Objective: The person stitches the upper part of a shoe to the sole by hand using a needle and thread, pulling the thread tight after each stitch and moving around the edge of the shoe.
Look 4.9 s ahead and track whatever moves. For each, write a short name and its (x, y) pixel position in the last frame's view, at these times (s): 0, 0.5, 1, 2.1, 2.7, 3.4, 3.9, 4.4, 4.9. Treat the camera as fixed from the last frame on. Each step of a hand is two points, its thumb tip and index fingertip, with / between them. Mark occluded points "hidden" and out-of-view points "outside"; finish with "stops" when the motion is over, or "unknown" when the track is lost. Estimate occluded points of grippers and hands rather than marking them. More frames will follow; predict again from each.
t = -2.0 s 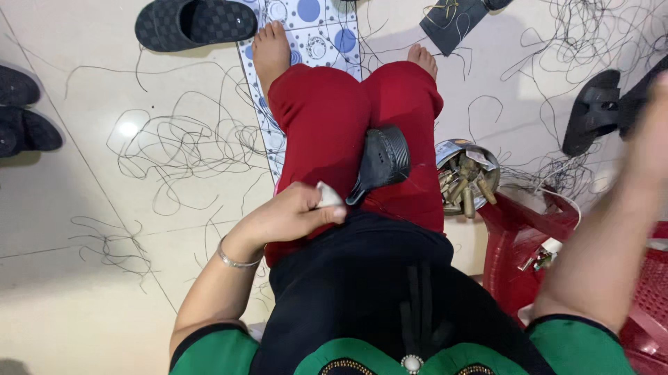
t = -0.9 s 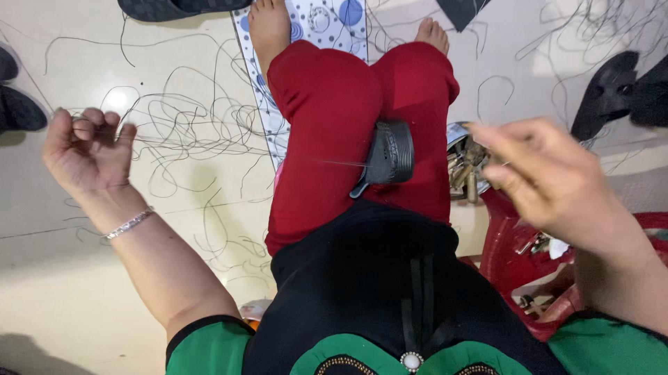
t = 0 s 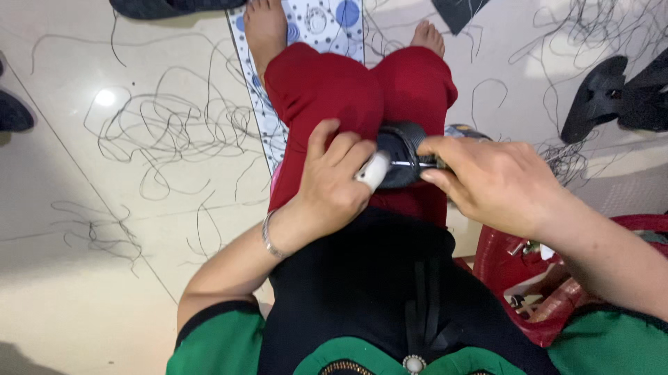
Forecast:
black checkered slide sandal: (398, 155) (407, 162) (395, 161) (395, 161) (395, 161) (395, 161) (403, 153) (397, 159) (410, 163)
stitching awl: (430, 164) (473, 177) (539, 227) (541, 131) (462, 182) (475, 153) (473, 152) (426, 162) (481, 161)
black sewing thread: (384, 165) (435, 174) (447, 191) (461, 146) (334, 153) (332, 162) (284, 162) (388, 164) (295, 169)
left hand: (385, 177)/(377, 160) (393, 172)/(397, 146) (374, 156)/(376, 133) (369, 179)/(385, 160) (206, 70)/(257, 79) (62, 127)/(76, 140) (408, 184)/(383, 118) (382, 181)/(387, 170) (391, 162)/(397, 134)
right hand: (429, 175)/(430, 150) (504, 197)/(471, 164) (500, 223)/(498, 229) (545, 115)/(559, 105) (459, 179)/(438, 196) (477, 171)/(464, 132) (476, 172)/(433, 150) (431, 170)/(433, 148) (493, 187)/(444, 163)

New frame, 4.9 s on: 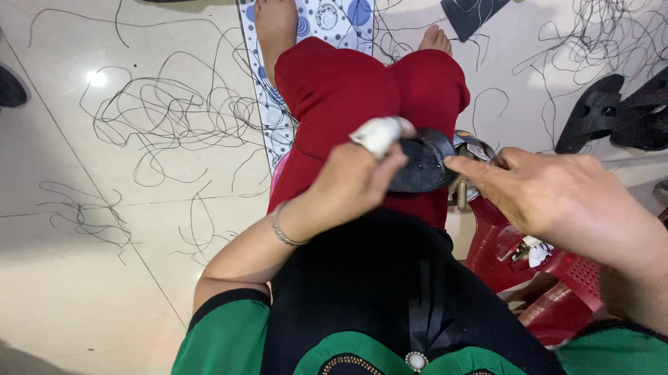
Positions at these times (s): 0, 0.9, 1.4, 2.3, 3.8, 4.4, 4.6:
black checkered slide sandal: (422, 161) (417, 158) (417, 158) (418, 181) (442, 161) (438, 169) (434, 158)
stitching awl: (491, 164) (482, 179) (478, 187) (461, 193) (463, 199) (468, 207) (506, 219)
black sewing thread: (305, 159) (440, 159) (388, 142) (331, 159) (330, 184) (325, 190) (460, 212)
left hand: (403, 159)/(410, 131) (399, 173)/(411, 159) (313, 132)/(365, 116) (138, 135)/(144, 147) (447, 221)/(445, 154) (429, 222)/(438, 212) (435, 212)/(451, 189)
right hand: (500, 190)/(454, 163) (488, 145)/(484, 157) (447, 183)/(436, 158) (434, 193)/(436, 138) (466, 207)/(471, 191) (466, 207)/(467, 190) (508, 235)/(484, 205)

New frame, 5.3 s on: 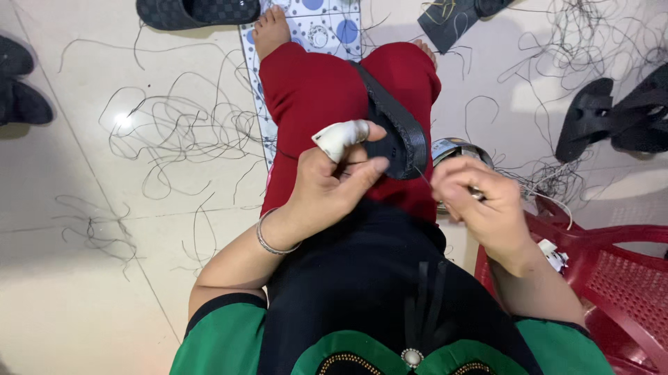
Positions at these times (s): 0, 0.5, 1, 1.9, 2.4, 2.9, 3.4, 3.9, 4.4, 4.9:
stitching awl: (474, 193) hidden hidden (478, 190) (441, 203) (463, 185) (487, 164) (513, 141) (463, 154) (422, 153)
black sewing thread: (423, 175) (422, 188) (430, 185) (307, 177) (303, 172) (427, 185) (319, 126) (337, 147) (288, 127) (290, 140)
left hand: (380, 162)/(377, 135) (333, 128)/(339, 120) (366, 177)/(367, 160) (402, 212)/(404, 194) (403, 208)/(409, 183) (347, 203)/(323, 204) (205, 67)/(247, 83) (218, 99)/(249, 118) (403, 174)/(388, 106) (398, 170)/(388, 132)
right hand: (446, 190)/(444, 197) (506, 210)/(501, 226) (500, 206)/(491, 224) (449, 195)/(444, 179) (408, 188)/(400, 179) unknown

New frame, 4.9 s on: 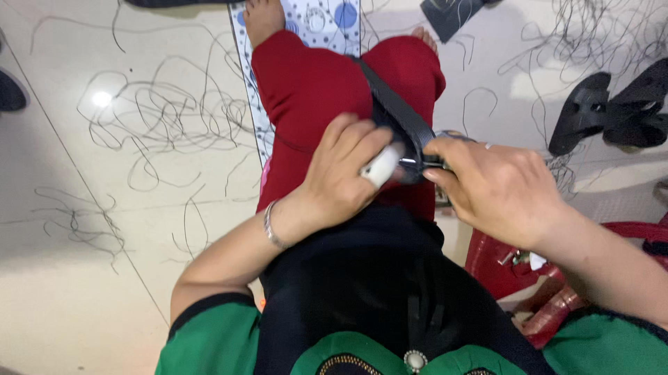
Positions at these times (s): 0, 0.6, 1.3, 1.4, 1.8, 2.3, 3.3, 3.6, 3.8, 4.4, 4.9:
black checkered slide sandal: (401, 120) (404, 125) (398, 123) (398, 123) (398, 123) (393, 110) (390, 104) (384, 115) (393, 116) (395, 105) (395, 105)
stitching awl: (430, 162) (544, 188) (611, 125) (587, 137) (498, 185) (494, 174) (432, 151) (425, 160) (488, 172) (427, 186) hidden
black sewing thread: (292, 148) (470, 173) (500, 128) (460, 167) (438, 173) (437, 178) (297, 134) (294, 142) (307, 148) (405, 168) (418, 164)
left hand: (407, 184)/(397, 142) (386, 150)/(396, 123) (372, 177)/(367, 162) (361, 199)/(336, 204) (213, 88)/(260, 71) (419, 184)/(411, 139) (400, 173)/(394, 137) (390, 180)/(397, 168) (401, 168)/(409, 140) (400, 177)/(412, 151) (346, 155)/(380, 148)
right hand: (433, 170)/(437, 149) (534, 212)/(508, 158) (590, 121)/(596, 113) (650, 109)/(653, 98) (457, 180)/(445, 179) (463, 182)/(449, 157) (433, 164)/(433, 143) (437, 161)/(435, 146) (508, 189)/(465, 157) (422, 173)/(422, 166) (449, 157)/(446, 126)

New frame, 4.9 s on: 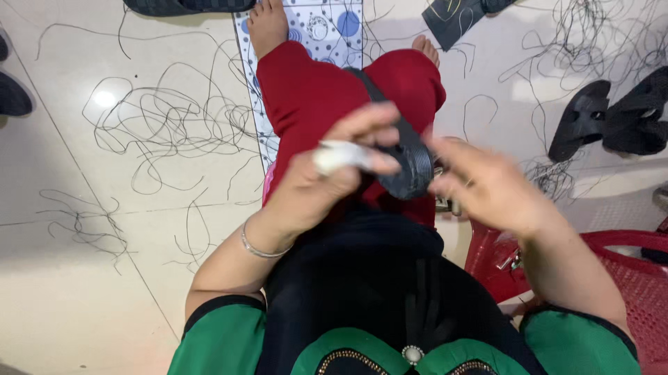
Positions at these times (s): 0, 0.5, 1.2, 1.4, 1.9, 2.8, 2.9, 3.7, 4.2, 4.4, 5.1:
stitching awl: hidden hidden (491, 143) (467, 178) (471, 220) (436, 219) (434, 218) (471, 264) (452, 250) (446, 245) (506, 231)
black sewing thread: (417, 182) (351, 161) (338, 213) (311, 206) (378, 208) (310, 215) (311, 212) (433, 244) (431, 234) (426, 248) (381, 205)
left hand: (348, 178)/(381, 170) (315, 137)/(337, 125) (238, 222)/(263, 241) (195, 207)/(218, 222) (384, 225)/(364, 170) (392, 236)/(399, 226) (408, 265)/(415, 249) (386, 222)/(386, 196) (365, 247)/(359, 246) (325, 179)/(362, 172) (355, 187)/(353, 154)
right hand: (447, 174)/(445, 143) (463, 150)/(454, 185) (453, 152)/(450, 123) (436, 172)/(434, 147) (456, 236)/(440, 214) (433, 228)/(435, 209) (433, 226)/(435, 208) (449, 260)/(434, 261) (576, 173)/(566, 153) (438, 231)/(438, 207) (476, 217)/(461, 237)

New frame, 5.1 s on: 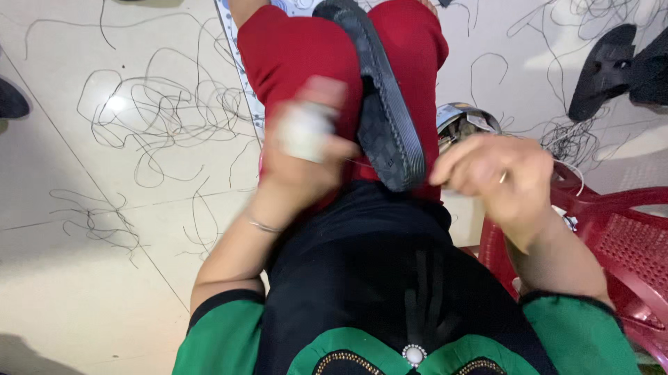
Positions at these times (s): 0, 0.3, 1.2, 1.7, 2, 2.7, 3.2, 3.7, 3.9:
stitching awl: (503, 177) (480, 166) (413, 167) (471, 173) (530, 148) (666, 92) (467, 115) (467, 151) (450, 159)
black sewing thread: (361, 164) (297, 155) (286, 153) (296, 162) (291, 161) (437, 177) (317, 141) (312, 155) (316, 156)
left hand: (334, 147)/(329, 111) (164, 121)/(178, 143) (396, 189)/(388, 151) (393, 176)/(401, 153) (384, 168)/(389, 130) (345, 219)/(329, 225) (195, 76)/(241, 87) (174, 115)/(183, 127) (189, 117)/(166, 114)
right hand: (466, 164)/(453, 191) (466, 188)/(444, 156) (414, 178)/(411, 158) (483, 190)/(438, 168) (440, 197)/(430, 196) (644, 68)/(652, 48) (447, 124)/(434, 159) (467, 168)/(449, 130) (461, 172)/(418, 155)

